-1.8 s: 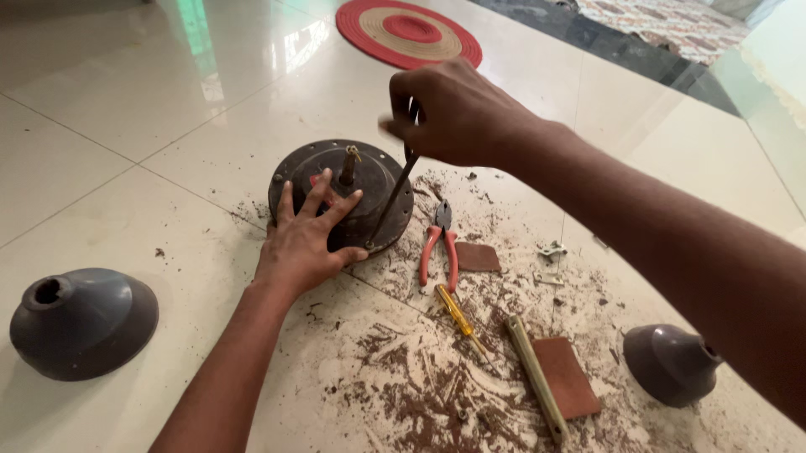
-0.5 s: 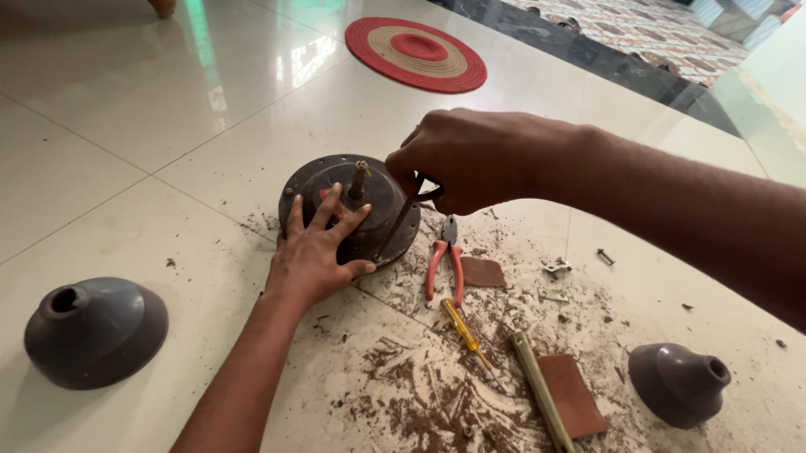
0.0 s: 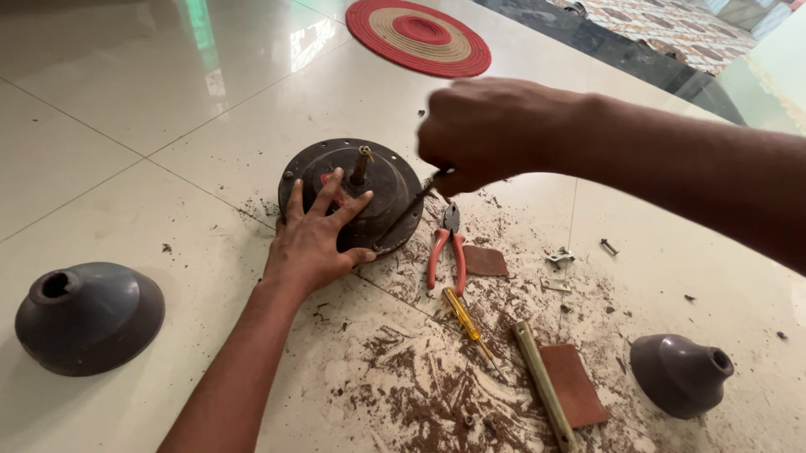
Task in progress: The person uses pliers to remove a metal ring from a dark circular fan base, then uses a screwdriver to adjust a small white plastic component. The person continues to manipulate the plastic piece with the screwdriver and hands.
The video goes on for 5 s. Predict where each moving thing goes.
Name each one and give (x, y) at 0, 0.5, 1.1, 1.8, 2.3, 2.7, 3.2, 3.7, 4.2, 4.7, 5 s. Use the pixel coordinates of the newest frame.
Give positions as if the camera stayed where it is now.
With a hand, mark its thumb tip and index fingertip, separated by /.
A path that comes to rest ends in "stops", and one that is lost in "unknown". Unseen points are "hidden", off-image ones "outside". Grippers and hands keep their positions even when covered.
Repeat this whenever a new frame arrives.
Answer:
black loop-handled screwdriver: (424, 191) (475, 198) (410, 200) (413, 178) (368, 167) (377, 137) (461, 183) (504, 281) (500, 288) stops
red-handled pliers: (448, 243) (448, 243) (448, 243) (448, 243) (448, 243) (448, 243) (448, 243) (448, 243) (446, 234) (433, 148) (427, 139)
left hand: (374, 263)/(369, 195) (372, 262)/(365, 195) (375, 263)/(369, 196) (379, 266)/(375, 199) (380, 264)/(375, 199) (385, 266)/(380, 204) (389, 260)/(382, 197) (396, 255)/(374, 205) (387, 263)/(360, 205) (387, 262)/(358, 175) (385, 264)/(377, 209)
right hand: (440, 180)/(466, 166) (472, 217)/(478, 205) (451, 180)/(456, 172) (429, 200)/(467, 210) (420, 189)/(434, 183) (405, 221)/(414, 202) (476, 206)/(495, 209) (500, 284)/(504, 294) (428, 286)/(451, 281) (452, 182)/(440, 215) (434, 191)/(428, 206)

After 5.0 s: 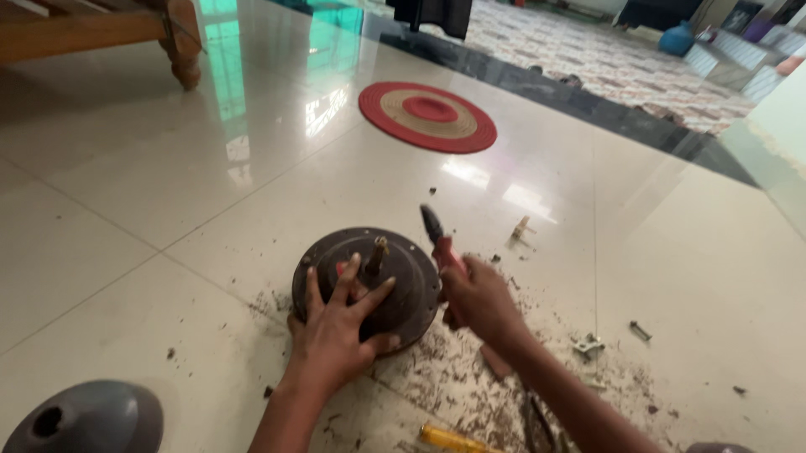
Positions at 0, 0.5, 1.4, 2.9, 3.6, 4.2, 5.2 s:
dark round fan motor housing: (366, 288) (369, 281) (383, 276) (387, 272) stops
red-handled pliers: (446, 255) (448, 235) (475, 253) (484, 292) (479, 259) (490, 234) (534, 319)
left hand: (399, 348)/(390, 286) (396, 341)/(388, 277) (405, 331)/(401, 273) (396, 321)/(398, 269) (400, 320)/(406, 268) (397, 318)/(402, 270) (393, 317)/(376, 259)
right hand: (448, 267)/(442, 281) (451, 232)/(445, 249) (476, 234)/(460, 261) (466, 282)/(470, 296) (479, 247)/(475, 241) (488, 220)/(483, 225) (527, 321)/(535, 334)

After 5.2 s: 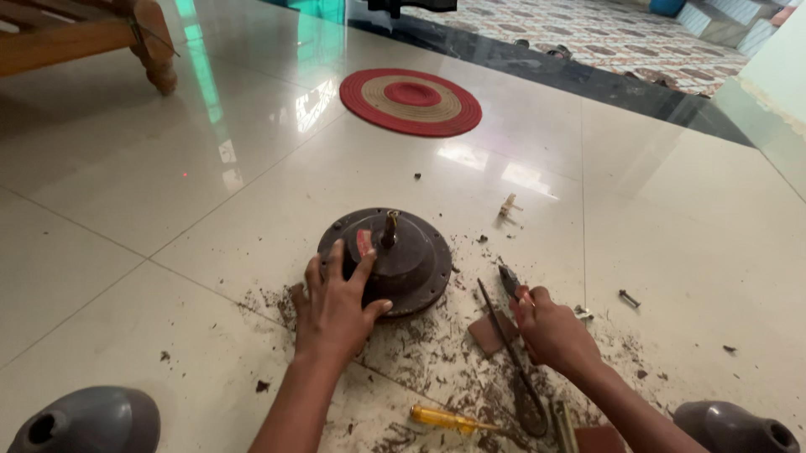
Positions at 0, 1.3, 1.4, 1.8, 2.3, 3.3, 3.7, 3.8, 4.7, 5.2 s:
dark round fan motor housing: (384, 262) (388, 263) (386, 261) (386, 261) (383, 264) (377, 272) (376, 278) (380, 278) (385, 262) (385, 262)
small white plastic ring connector: (508, 208) (508, 208) (508, 208) (508, 208) (508, 208) (516, 204) (480, 248) (471, 271) (383, 309) (375, 300)
small brown sandpaper piece: (492, 332) hidden hidden (475, 316) (448, 332) (449, 321) stops
left hand: (387, 304)/(367, 250) (373, 297)/(341, 309) (356, 288)/(328, 298) (344, 282)/(330, 295) (341, 281)/(351, 310) (315, 284)/(322, 319) (315, 297)/(309, 323) (326, 301)/(313, 322) (380, 333)/(381, 327) (373, 306)/(380, 313)
right hand: (523, 299)/(532, 310) (495, 352)/(492, 331) (501, 346)/(502, 333) (481, 316)/(490, 317) (456, 323)/(460, 309) (495, 223)/(507, 203) (496, 255)/(491, 250) (483, 267)/(472, 276) (406, 322)/(394, 316) (409, 295)/(405, 310)

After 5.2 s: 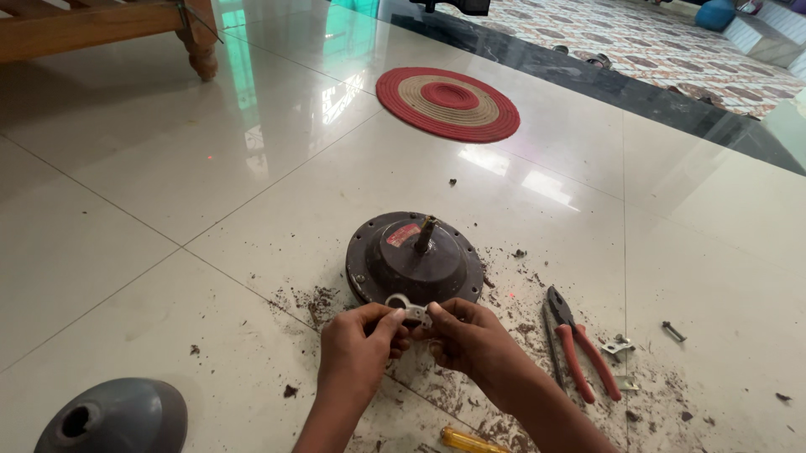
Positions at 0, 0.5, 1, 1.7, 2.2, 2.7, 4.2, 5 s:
small white plastic ring connector: (409, 311) (416, 309) (404, 307) (397, 311) (412, 315) (405, 311) (388, 304) (386, 298)
left hand: (398, 312)/(403, 319) (388, 299)/(378, 314) (383, 311)/(401, 323) (376, 311)/(389, 320) (391, 313)/(404, 329) (381, 305)/(397, 319) (383, 286)/(394, 303) (383, 282)/(396, 296)
right hand: (435, 304)/(429, 319) (446, 296)/(436, 319) (448, 335)/(448, 304) (431, 383)/(411, 307) (443, 375)/(426, 305) (433, 336)/(418, 310) (414, 327)/(403, 308) (408, 314)/(398, 292)

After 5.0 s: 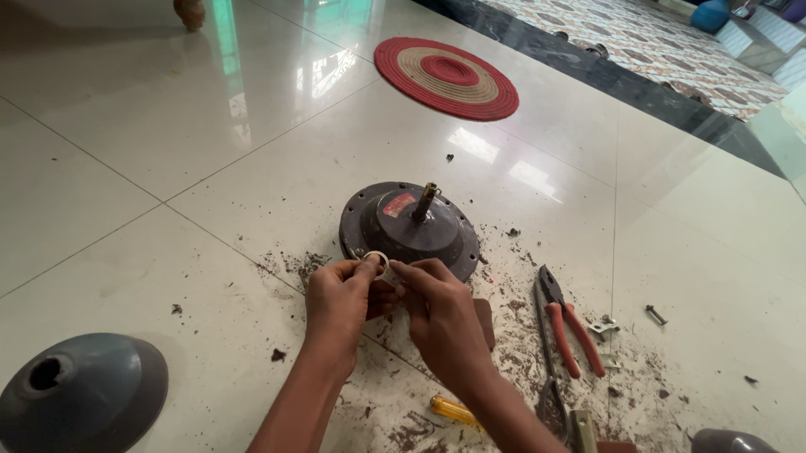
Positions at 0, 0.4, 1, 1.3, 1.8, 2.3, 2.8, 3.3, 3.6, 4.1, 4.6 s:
small white plastic ring connector: (380, 268) (371, 268) (382, 267) (378, 267) (380, 266) (385, 258) (398, 264) (395, 274) (390, 264) (392, 267) (389, 262)
right hand: (399, 287)/(391, 265) (393, 287)/(387, 273) (393, 292)/(398, 271) (393, 281)/(388, 258) (390, 277)/(390, 271) (401, 262)/(395, 266) (404, 273)/(407, 274) (410, 275)/(402, 276) (395, 274)/(398, 275) (396, 270)/(402, 276) (394, 267)/(395, 274)

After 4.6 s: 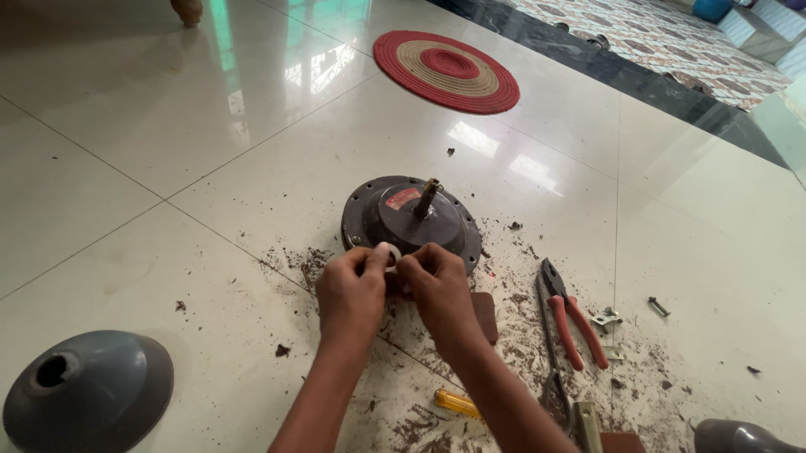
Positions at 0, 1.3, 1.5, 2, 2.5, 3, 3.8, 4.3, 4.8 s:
small white plastic ring connector: (390, 257) (378, 261) (375, 264) (378, 279) (364, 283) (394, 263) (391, 255) (382, 268) (393, 247)
left hand: (380, 244)/(383, 265) (389, 248)/(372, 270) (361, 234)/(367, 269) (379, 254)/(378, 280) (357, 260)/(362, 282) (378, 248)/(386, 267) (384, 235)/(392, 261) (377, 237)/(386, 256) (384, 230)/(399, 245)
right hand: (396, 262)/(396, 269) (397, 267)/(399, 257) (388, 274)/(386, 251) (386, 294)/(392, 309) (383, 302)/(380, 273) (409, 261)/(397, 293) (395, 251)/(390, 283) (389, 245)/(385, 285) (406, 235)/(399, 273)

